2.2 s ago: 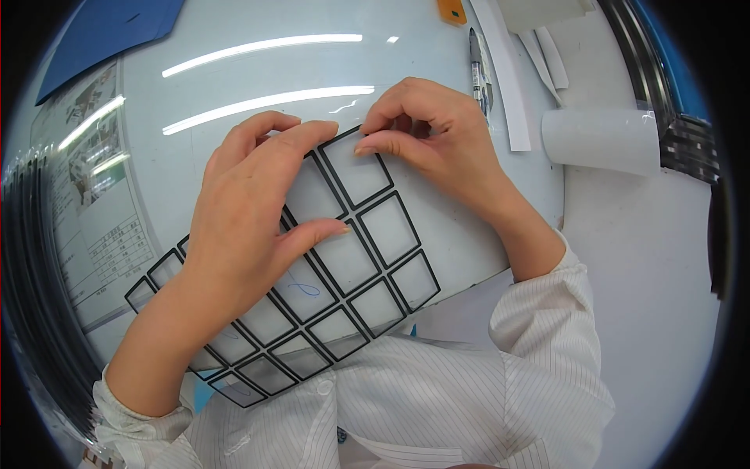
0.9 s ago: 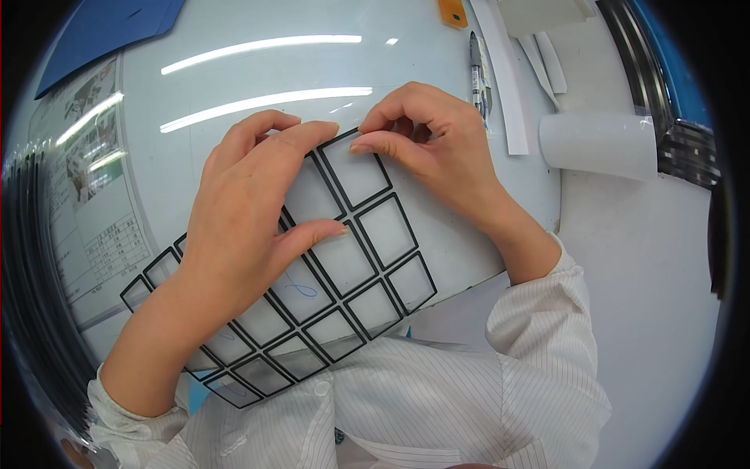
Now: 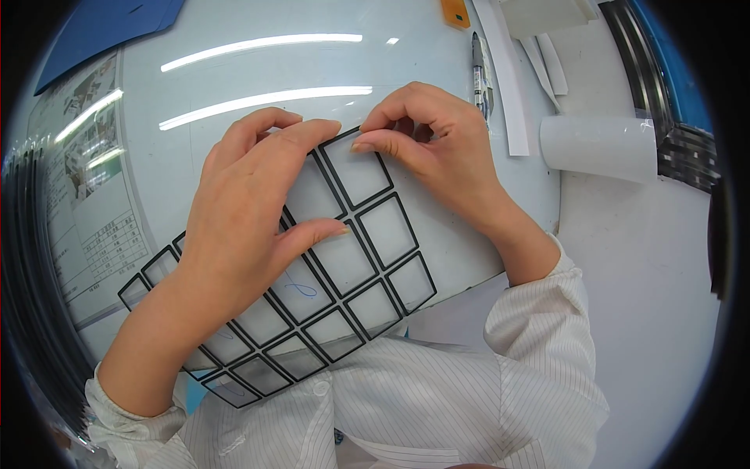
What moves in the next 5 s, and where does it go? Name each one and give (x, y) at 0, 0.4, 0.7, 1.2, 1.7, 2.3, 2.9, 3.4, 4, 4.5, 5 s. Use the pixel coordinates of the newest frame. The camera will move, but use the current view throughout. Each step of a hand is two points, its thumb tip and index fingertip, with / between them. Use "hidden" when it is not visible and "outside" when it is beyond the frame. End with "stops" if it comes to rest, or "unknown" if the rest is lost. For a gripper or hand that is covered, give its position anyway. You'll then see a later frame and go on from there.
right hand: (361, 142)/(372, 132) (361, 143)/(372, 131) (361, 143)/(372, 132) (361, 145)/(373, 132) (364, 147)/(373, 129) (363, 143)/(371, 125) (388, 194)/(381, 189) (387, 191)/(384, 181) (378, 188)/(379, 178) stops

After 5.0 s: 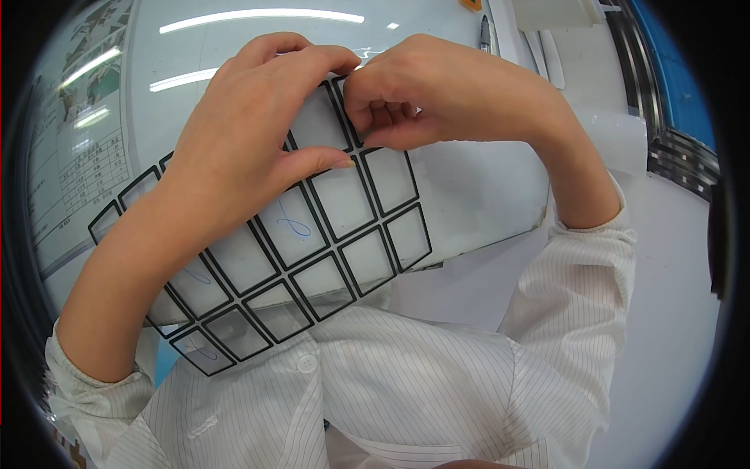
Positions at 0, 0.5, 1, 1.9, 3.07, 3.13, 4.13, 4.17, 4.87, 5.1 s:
clear sheet with black rectangular frames: (260, 234) (260, 234) (261, 235) (261, 235) (260, 237) (260, 238) (283, 230) (285, 230) (262, 234) (263, 234)
left hand: (323, 159)/(351, 66) (325, 160)/(351, 65) (324, 159)/(350, 65) (325, 159)/(349, 63) (323, 161)/(347, 66) (322, 162)/(346, 67) (347, 156)/(372, 53) (349, 156)/(375, 54) (324, 162)/(341, 64) (323, 161)/(342, 63)
right hand: (380, 132)/(383, 124) (380, 135)/(381, 125) (377, 132)/(381, 123) (375, 135)/(377, 121) (376, 135)/(378, 124) (374, 138)/(377, 125) (372, 106)/(381, 77) (373, 106)/(382, 77) (349, 103)/(354, 80) (348, 101)/(352, 79)

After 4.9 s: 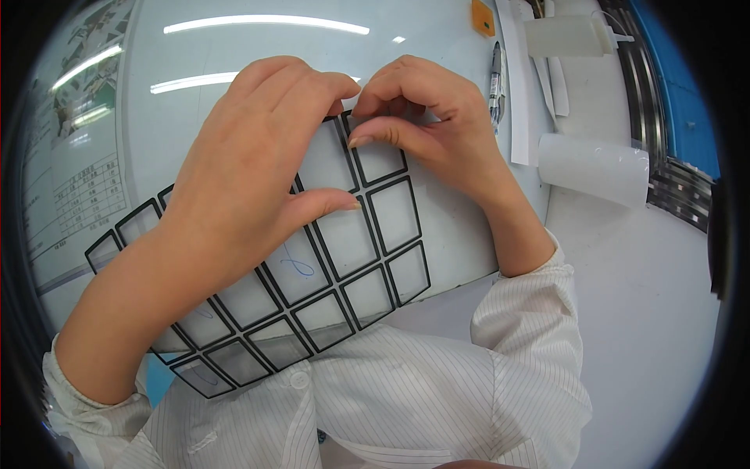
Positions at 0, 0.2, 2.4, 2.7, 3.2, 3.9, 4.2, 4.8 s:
right hand: (357, 134)/(364, 112) (356, 132)/(362, 110) (352, 133)/(361, 112) (354, 133)/(361, 113) (357, 133)/(366, 114) (361, 134)/(371, 114) (363, 131)/(372, 113) (381, 125)/(396, 109)

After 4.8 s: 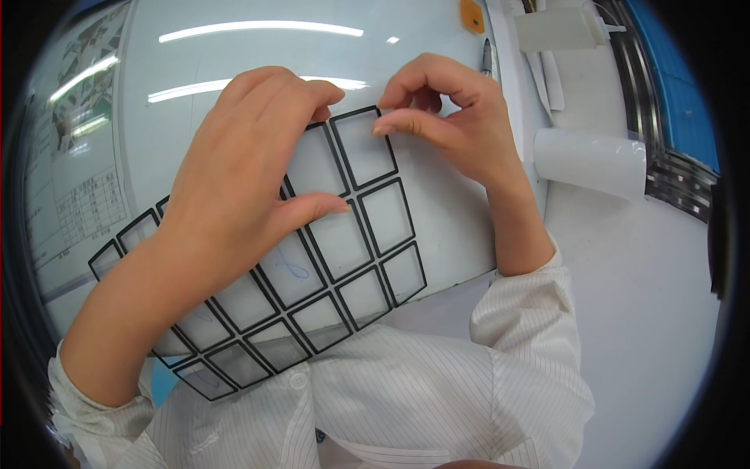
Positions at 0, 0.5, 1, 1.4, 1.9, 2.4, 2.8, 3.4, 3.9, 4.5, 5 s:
left hand: (319, 203)/(341, 101) (317, 208)/(353, 110) stops

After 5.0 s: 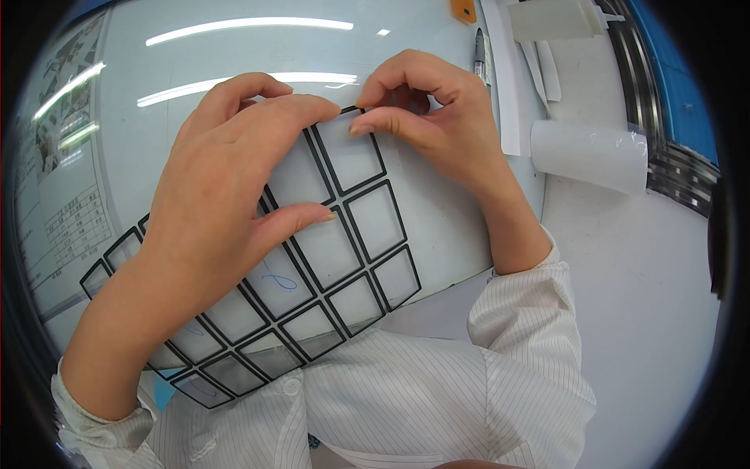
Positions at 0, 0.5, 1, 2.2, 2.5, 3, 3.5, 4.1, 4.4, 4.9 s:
right hand: (355, 126)/(374, 112) (356, 125)/(371, 113) (357, 123)/(373, 112) (373, 174)/(362, 167) (373, 173)/(367, 166) (362, 129)/(370, 110) (357, 127)/(369, 113) (357, 128)/(370, 112) (357, 125)/(370, 113) (374, 92)/(373, 85)

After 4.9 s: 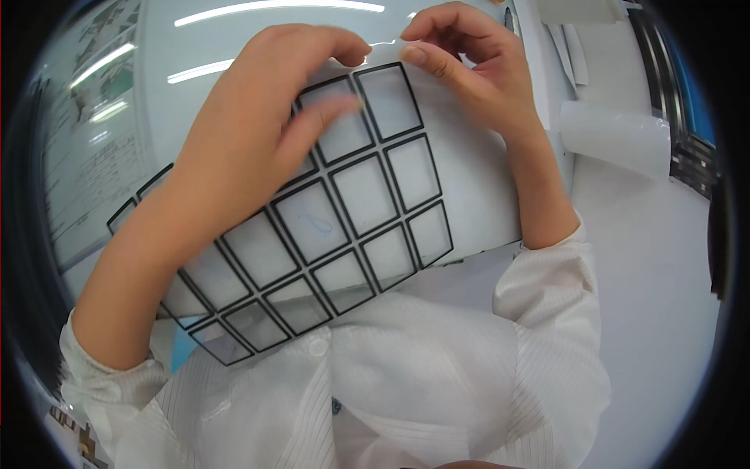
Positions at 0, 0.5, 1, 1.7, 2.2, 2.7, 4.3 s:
clear sheet with black rectangular frames: (282, 231) (310, 227) (312, 229) (308, 234) (308, 234) (306, 236) (301, 248)
left hand: (339, 112)/(361, 56) (319, 14)/(336, 9) (333, 14)/(344, 9) (333, 14)/(340, 11) (332, 14)/(339, 11) (325, 18)/(335, 14) (340, 140)/(358, 87)
right hand: (407, 59)/(405, 54) (350, 198)/(352, 179) (351, 195)/(357, 178) (348, 198)/(352, 182) (344, 206)/(349, 184) (343, 209)/(350, 186) (396, 107)/(407, 87)

